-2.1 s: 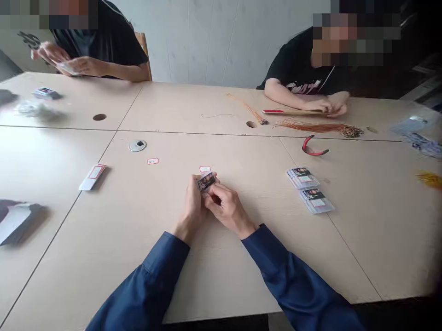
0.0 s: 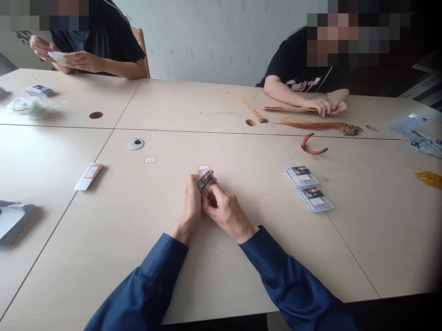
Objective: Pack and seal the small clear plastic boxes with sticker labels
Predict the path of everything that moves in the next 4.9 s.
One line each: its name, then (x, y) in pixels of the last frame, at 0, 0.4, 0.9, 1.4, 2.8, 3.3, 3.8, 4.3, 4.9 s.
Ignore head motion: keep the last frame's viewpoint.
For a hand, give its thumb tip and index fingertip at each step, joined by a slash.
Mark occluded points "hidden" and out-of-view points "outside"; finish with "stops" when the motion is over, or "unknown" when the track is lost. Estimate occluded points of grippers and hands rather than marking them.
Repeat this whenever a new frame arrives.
small clear plastic box with black printed label: (204, 183) (204, 183) (206, 183) (204, 183) (200, 184) (202, 184) (202, 179) (210, 174) (208, 180)
left hand: (201, 175)/(212, 177) (199, 174)/(210, 175) (201, 174)/(215, 177) (198, 175)/(212, 177) (195, 173)/(210, 169) (196, 172)/(211, 169) (190, 166)/(206, 164) (195, 165)/(205, 161) (204, 168)/(214, 164)

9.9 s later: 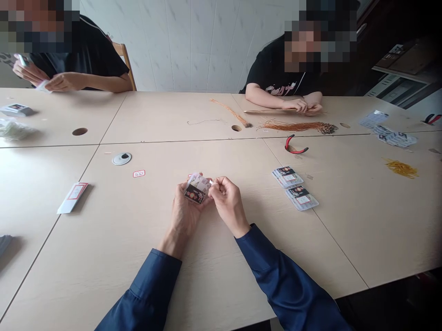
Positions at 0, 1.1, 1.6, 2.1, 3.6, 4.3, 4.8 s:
small clear plastic box with black printed label: (198, 188) (191, 190) (200, 189) (205, 200) (202, 194) stops
white backing strip with red-bordered sticker labels: (73, 198) (73, 198) (73, 198) (73, 198) (73, 198) (71, 200) (62, 203)
left hand: (191, 180)/(199, 175) (181, 179)/(198, 175) (186, 176)/(201, 176) (196, 181)/(211, 198) (140, 191)/(143, 180) (71, 200)/(61, 205) (67, 199)/(59, 207)

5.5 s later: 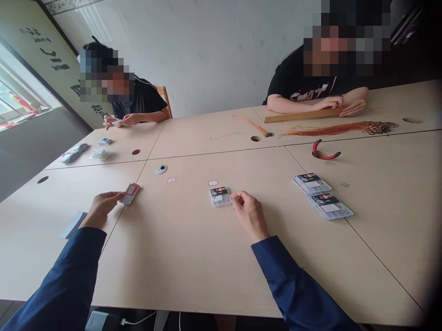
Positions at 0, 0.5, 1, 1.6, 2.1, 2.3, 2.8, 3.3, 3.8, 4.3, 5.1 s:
small clear plastic box with black printed label: (220, 196) (220, 196) (220, 196) (220, 196) (221, 186) (214, 194) stops
white backing strip with red-bordered sticker labels: (129, 193) (126, 195) (140, 194) (159, 202) stops
left hand: (129, 193)/(125, 196) (128, 193)/(125, 196) (140, 193)/(139, 192) (212, 209)/(209, 188) (210, 181)/(214, 180) (205, 178)/(216, 177) (203, 181)/(214, 184) (205, 181)/(216, 184) stops
right hand: (233, 197)/(231, 202) (233, 196)/(231, 202) (233, 196)/(231, 202) (233, 199)/(230, 198) (228, 192)/(228, 185) (219, 198)/(220, 188) (209, 202)/(213, 208) stops

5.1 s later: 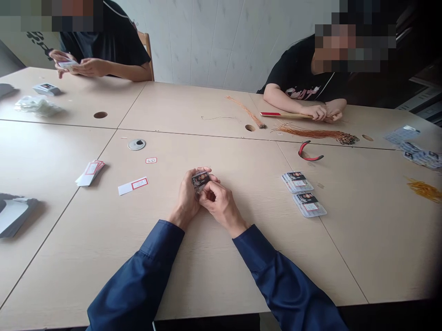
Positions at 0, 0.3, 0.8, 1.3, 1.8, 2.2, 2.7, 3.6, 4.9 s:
right hand: (203, 193)/(207, 199) (201, 193)/(206, 200) (203, 193)/(207, 199) (214, 192)/(215, 200) (210, 188)/(209, 190) (203, 193)/(206, 198) stops

